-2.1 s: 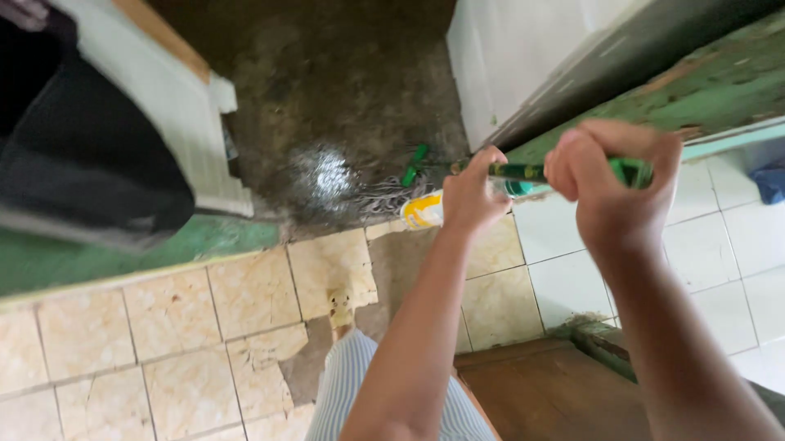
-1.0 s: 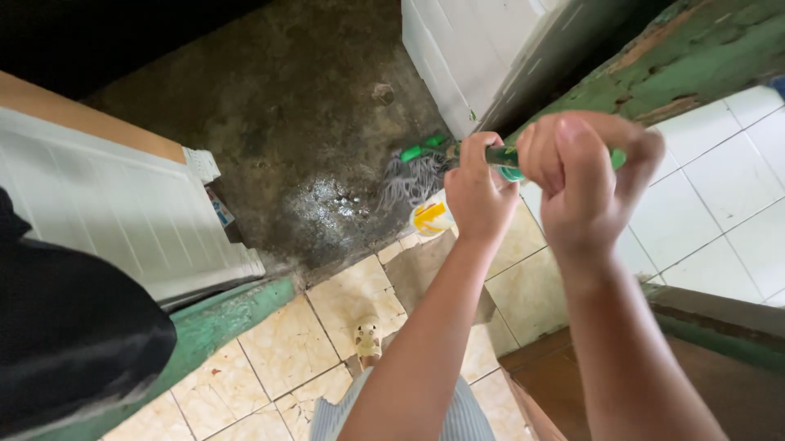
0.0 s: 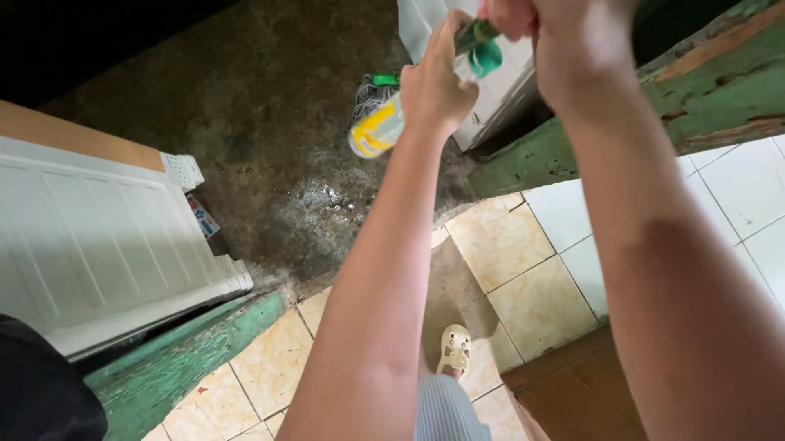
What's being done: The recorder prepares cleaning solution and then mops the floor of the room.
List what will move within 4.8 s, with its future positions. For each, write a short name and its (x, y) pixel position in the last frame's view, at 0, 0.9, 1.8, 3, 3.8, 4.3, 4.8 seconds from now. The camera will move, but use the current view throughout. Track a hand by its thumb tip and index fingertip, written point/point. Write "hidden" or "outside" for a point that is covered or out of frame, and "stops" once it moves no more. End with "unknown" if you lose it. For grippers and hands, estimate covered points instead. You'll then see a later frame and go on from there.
green-handled string mop: (399, 81) (395, 142) (399, 101) (382, 110) (388, 87) (387, 125) (405, 189)
clear bottle with yellow label and teal cap: (390, 120) (379, 216) (370, 180) (353, 184) (381, 159) (375, 196) (377, 244)
left hand: (470, 83)/(465, 23) (437, 175)/(420, 163) (422, 129)/(421, 133) (424, 221)/(409, 221) (452, 120)/(436, 68) (464, 149)/(448, 102) (473, 213)/(467, 164)
right hand: outside/(533, 40) (408, 277)/(418, 264) (395, 174)/(405, 180) (369, 226)/(372, 220) (465, 84)/(475, 114) (468, 126)/(477, 150) (505, 229)/(521, 255)

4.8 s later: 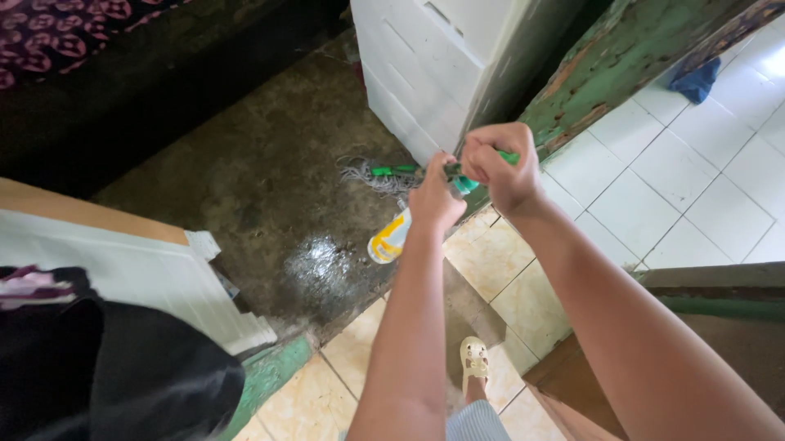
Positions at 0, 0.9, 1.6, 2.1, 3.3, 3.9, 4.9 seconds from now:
green-handled string mop: (417, 173) (459, 234) (408, 312) (508, 263) outside outside outside
clear bottle with yellow label and teal cap: (399, 229) (429, 296) (398, 328) (499, 277) outside outside outside
left hand: (461, 193)/(450, 160) (499, 258)/(486, 219) (477, 285)/(452, 238) (512, 298)/(502, 222) outside outside outside
right hand: (480, 160)/(492, 172) (536, 225)/(535, 226) (476, 237)/(497, 269) (559, 173)/(561, 225) outside outside outside

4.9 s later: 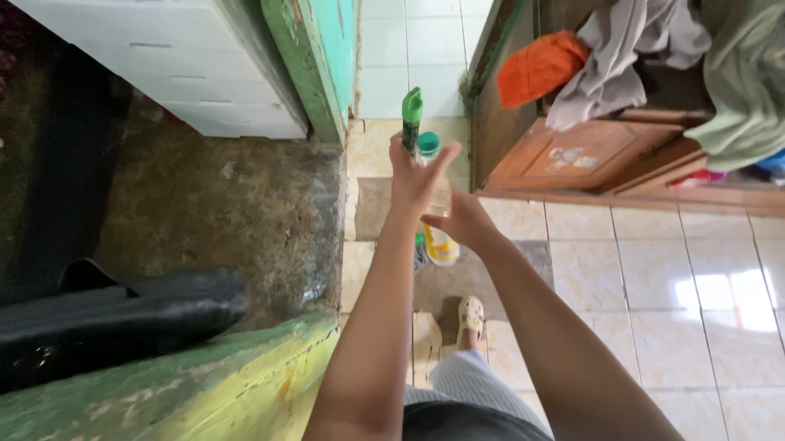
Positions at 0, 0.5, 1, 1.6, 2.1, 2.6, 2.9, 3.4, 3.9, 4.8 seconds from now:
green-handled string mop: (411, 135) (450, 148) (438, 202) (413, 193) (413, 191) (394, 205) (395, 222) (440, 258) (453, 310) (421, 321)
clear bottle with yellow label and teal cap: (437, 214) (491, 209) (500, 222) (471, 228) (501, 240) (470, 258) (472, 277) (526, 303) (516, 329) (479, 307)
left hand: (454, 147)/(417, 137) (468, 135)/(460, 158) (447, 144)/(442, 163) (430, 121)/(428, 144) (427, 122)/(440, 131) (412, 148)/(423, 147) (408, 172)/(398, 149) (435, 223)/(441, 199) (461, 256)/(469, 245) (443, 224)/(455, 234)
right hand: (424, 221)/(430, 184) (467, 199)/(481, 187) (475, 216)/(485, 216) (441, 213)/(462, 222) (474, 220)/(496, 227) (439, 238)/(463, 251) (444, 258)/(468, 269) (495, 290)/(522, 289) (486, 319)/(513, 315) (454, 297)/(479, 292)

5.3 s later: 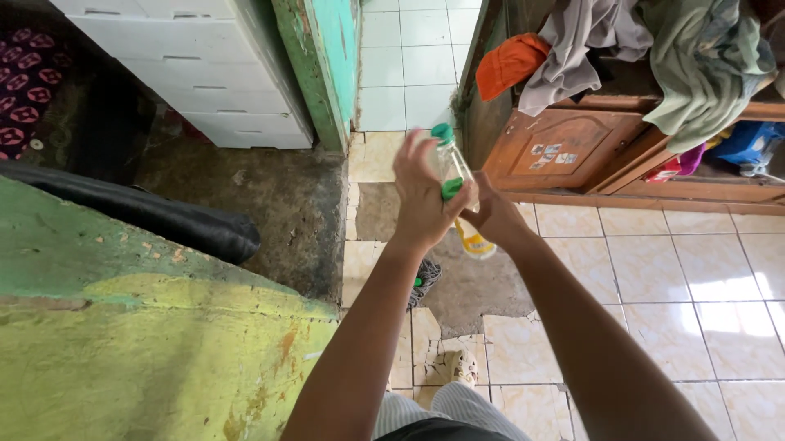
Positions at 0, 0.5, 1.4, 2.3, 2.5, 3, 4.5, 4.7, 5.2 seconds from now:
green-handled string mop: (423, 272) (428, 265) (406, 201) (393, 146) (372, 118) (376, 98) (369, 44) (367, 44) (380, 42)
clear bottle with yellow label and teal cap: (464, 202) (448, 169) (350, 161) (411, 105) (409, 137) (419, 106) (364, 96) (364, 97) (378, 95)
left hand: (471, 182)/(436, 141) (462, 172)/(452, 140) (367, 128)/(348, 134) (424, 108)/(409, 86) (427, 123)/(411, 95) (436, 105)/(416, 74) (407, 66)/(396, 42) (411, 71)/(394, 54) (421, 78)/(407, 63)
right hand: (453, 210)/(468, 174) (447, 207)/(443, 163) (397, 138)/(401, 136) (407, 5)/(401, 43) (411, 43)/(406, 67) (402, 19)/(390, 29) outside/(388, 9) (381, 4)/(381, 19) (410, 37)/(403, 42)

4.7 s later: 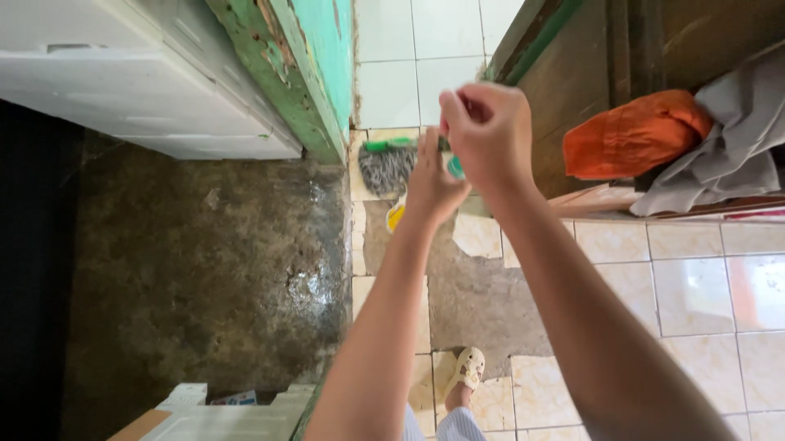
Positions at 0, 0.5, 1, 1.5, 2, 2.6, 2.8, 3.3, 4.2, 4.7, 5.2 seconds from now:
green-handled string mop: (410, 143) (433, 142) (458, 74) (514, 83) (471, 42) (525, 80) (542, 121) (570, 89) (565, 167) (534, 249) (578, 249)
clear bottle with yellow label and teal cap: (400, 211) (423, 209) (452, 131) (513, 146) (455, 109) (508, 120) (524, 161) (530, 153) (512, 220) (578, 247) (575, 299)
left hand: (476, 172)/(449, 139) (493, 181)/(471, 158) (522, 73)/(495, 58) (585, 74)/(550, 63) (512, 60)/(496, 46) (588, 80)/(576, 50) (611, 123)/(603, 94) (621, 105)/(597, 96) (608, 202)/(599, 161) (595, 261)/(593, 204) (608, 262)/(605, 226)
right hand: (447, 98)/(446, 128) (506, 179)/(492, 185) outside/(513, 30) outside/(570, 28) (549, 12)/(557, 39) outside (648, 1)/(667, 29) (659, 52)/(664, 78) (663, 148)/(673, 166) (645, 200)/(663, 224) outside

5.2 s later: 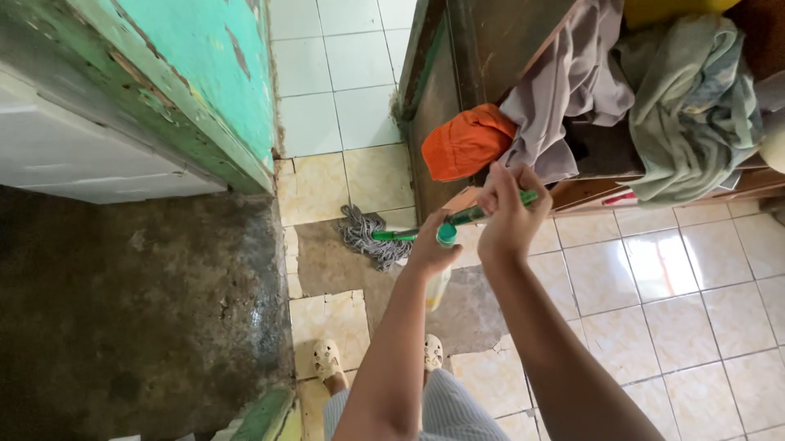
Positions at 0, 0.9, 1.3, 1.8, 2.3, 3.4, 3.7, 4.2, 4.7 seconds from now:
green-handled string mop: (411, 233) (317, 232) (413, 252) (435, 283) (339, 369) (440, 438) outside outside outside
clear bottle with yellow label and teal cap: (438, 279) (320, 262) (404, 288) (427, 294) (338, 372) (429, 436) outside outside outside
left hand: (460, 244)/(453, 214) (377, 236)/(371, 209) (453, 250)/(440, 228) (486, 275)/(483, 246) (403, 344)/(396, 320) (485, 398)/(478, 387) (421, 414)/(414, 393) (364, 407)/(355, 395) (367, 422)/(352, 419)
right hand: (497, 165)/(509, 198) (390, 152)/(392, 164) (471, 204)/(493, 226) (543, 237)/(553, 259) (436, 343)/(449, 360) outside outside outside outside

